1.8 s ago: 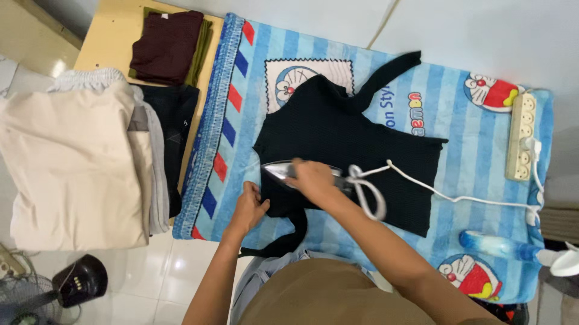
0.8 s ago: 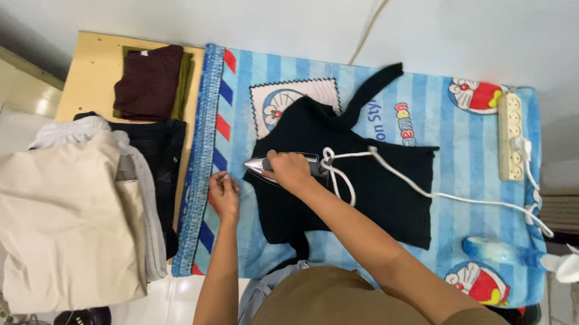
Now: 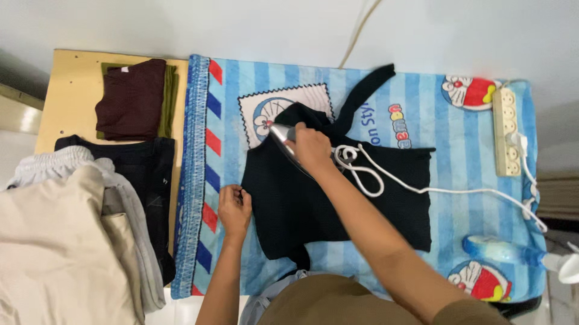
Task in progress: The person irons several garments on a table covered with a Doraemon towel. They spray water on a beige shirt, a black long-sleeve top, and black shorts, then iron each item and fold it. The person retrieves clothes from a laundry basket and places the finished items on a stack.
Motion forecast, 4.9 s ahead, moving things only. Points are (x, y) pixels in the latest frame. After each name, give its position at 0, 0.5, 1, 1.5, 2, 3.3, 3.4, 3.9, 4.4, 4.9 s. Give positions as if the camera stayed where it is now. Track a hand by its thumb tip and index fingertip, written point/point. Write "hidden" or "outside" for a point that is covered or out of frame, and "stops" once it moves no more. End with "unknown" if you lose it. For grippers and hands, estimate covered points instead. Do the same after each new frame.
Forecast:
grey electric iron: (300, 150) (395, 159) (404, 188) (398, 197) (495, 140) (510, 141) stops
black long-sleeve top: (330, 191) (330, 191) (330, 191) (330, 191) (330, 191) (352, 178) (349, 174) (346, 182) (350, 163) (347, 170)
left hand: (243, 191)/(240, 190) (244, 190)/(241, 188) (245, 187)/(241, 186) (244, 187)/(241, 187) (244, 186)/(237, 178) (267, 214)/(262, 234) (288, 235)/(274, 237) (273, 250)/(266, 241) (271, 182)/(255, 171) (254, 201)/(249, 199)
right hand: (284, 145)/(300, 136) (382, 145)/(402, 144) (377, 194)/(396, 188) (372, 206)/(384, 197) (476, 137)/(494, 136) (405, 233)/(412, 221) (408, 235)/(410, 220) (428, 209)/(426, 202) (428, 196)/(434, 184) (419, 198)/(429, 187)

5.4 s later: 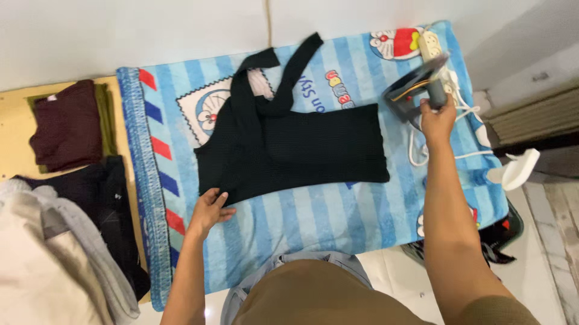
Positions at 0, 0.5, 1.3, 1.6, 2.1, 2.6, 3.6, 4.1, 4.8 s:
grey electric iron: (417, 88) (266, 177) (399, 127) (400, 96) (391, 83) stops
black long-sleeve top: (289, 152) (283, 155) (283, 155) (283, 155) (283, 164) (273, 159) (287, 158) (292, 151) (288, 170)
left hand: (226, 194)/(223, 192) (212, 194)/(206, 194) (216, 200)/(211, 196) (229, 192)/(220, 183) (230, 191)/(223, 191) (225, 191)/(217, 194) (213, 194)/(200, 193) (220, 182)/(207, 182) (253, 199)/(241, 194)
right hand: (419, 99)/(431, 92) (250, 196)/(253, 178) (400, 118)/(418, 117) (409, 107)/(417, 103) (301, 108)/(301, 109) (269, 81)/(265, 59) (383, 167)/(390, 167) (375, 162)/(388, 164) (359, 190)/(361, 178)

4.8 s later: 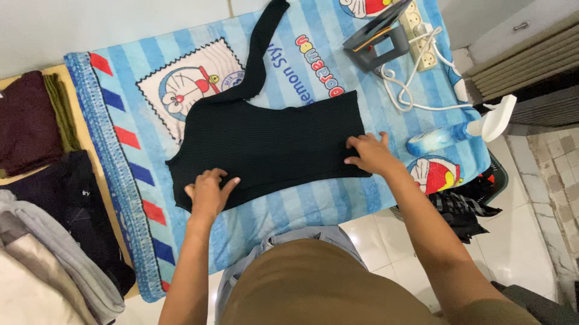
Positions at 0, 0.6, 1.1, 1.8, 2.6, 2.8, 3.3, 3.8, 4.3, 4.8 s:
black long-sleeve top: (270, 149) (271, 149) (274, 147) (266, 155) (262, 158) (264, 156) (269, 157) (274, 162) (269, 158) (278, 168)
left hand: (236, 181)/(222, 176) (235, 192)/(230, 186) (203, 180)/(187, 164) (193, 136)/(186, 145) (197, 144)/(190, 151) (196, 146)/(191, 151) (195, 155)/(194, 151) (199, 148)/(191, 155) (231, 172)/(237, 163) (200, 161)/(196, 155)
right hand: (348, 162)/(350, 148) (366, 171)/(367, 166) (358, 138)/(371, 123) (352, 122)/(348, 117) (246, 75)/(259, 82) (312, 72)/(317, 75) (375, 154)/(369, 142) (367, 136)/(365, 132) (384, 127)/(379, 123) (363, 135)/(367, 133)

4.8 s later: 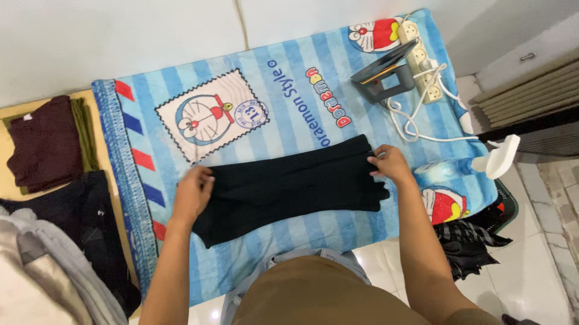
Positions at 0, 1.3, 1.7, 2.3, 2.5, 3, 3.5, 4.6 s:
grey electric iron: (385, 76) (385, 76) (385, 76) (242, 162) (241, 155) (359, 140) (299, 183) (346, 67)
black long-sleeve top: (288, 187) (283, 178) (279, 176) stops
left hand: (212, 178)/(208, 172) (249, 169)/(241, 167) (231, 169)/(226, 161) (159, 184)/(153, 180) (183, 173)/(174, 166) (242, 176)/(230, 157) (228, 177)/(224, 162) (229, 180)/(223, 166)
right hand: (370, 156)/(373, 154) (369, 160)/(378, 147) (397, 93)/(417, 77) (226, 160)/(234, 145) (223, 152)/(234, 138) (354, 138)/(372, 129) (290, 201)/(294, 185) (362, 99)/(379, 93)

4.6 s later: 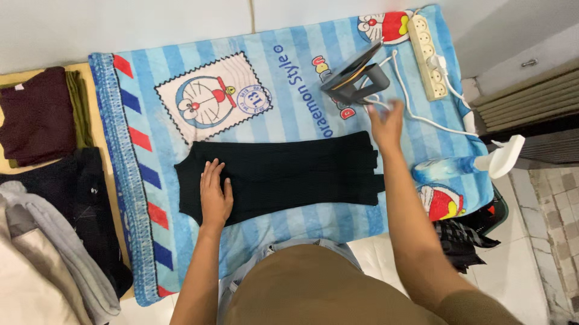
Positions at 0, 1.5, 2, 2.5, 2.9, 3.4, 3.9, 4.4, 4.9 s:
grey electric iron: (356, 79) (356, 79) (348, 71) (230, 148) (265, 146) (240, 178) (352, 139) (380, 55) (367, 63)
black long-sleeve top: (279, 174) (232, 169) (230, 166) (230, 166) (230, 166) (230, 166) (230, 166) (230, 166) (194, 161)
left hand: (227, 180)/(223, 164) (186, 154)/(219, 139) (221, 161)/(215, 140) (233, 188)/(223, 174) (226, 182)/(216, 165) (215, 132)/(218, 127) (215, 176)/(191, 160) (237, 177)/(219, 156) (195, 191)/(174, 196)
right hand: (370, 108)/(387, 102) (248, 145)/(246, 129) (363, 73)/(371, 67) (234, 153)/(246, 137) (263, 151)/(276, 138) (233, 184)/(241, 167) (345, 133)/(353, 127) (389, 62)/(399, 59) (212, 126)/(222, 103)

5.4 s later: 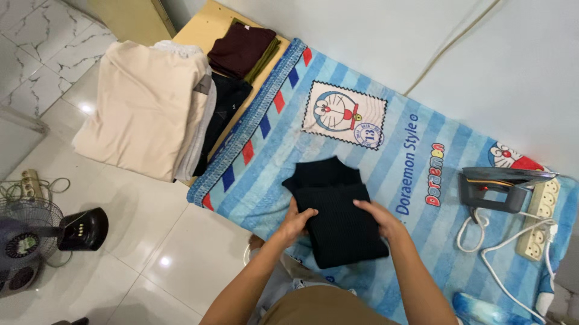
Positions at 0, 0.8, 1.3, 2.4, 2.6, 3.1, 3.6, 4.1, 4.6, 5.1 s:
black long-sleeve top: (337, 215) (93, 158) (69, 137) hidden hidden hidden hidden hidden hidden hidden
black and grey plaid garment: (521, 316) (521, 316) (521, 316) (521, 316) (521, 316) (521, 316) outside outside outside outside
left hand: (315, 212)/(303, 193) (100, 147)/(94, 124) (183, 154)/(185, 129) outside outside outside outside outside outside outside
right hand: (356, 203)/(355, 204) (147, 153)/(165, 117) (245, 174)/(257, 164) outside outside outside outside outside outside outside

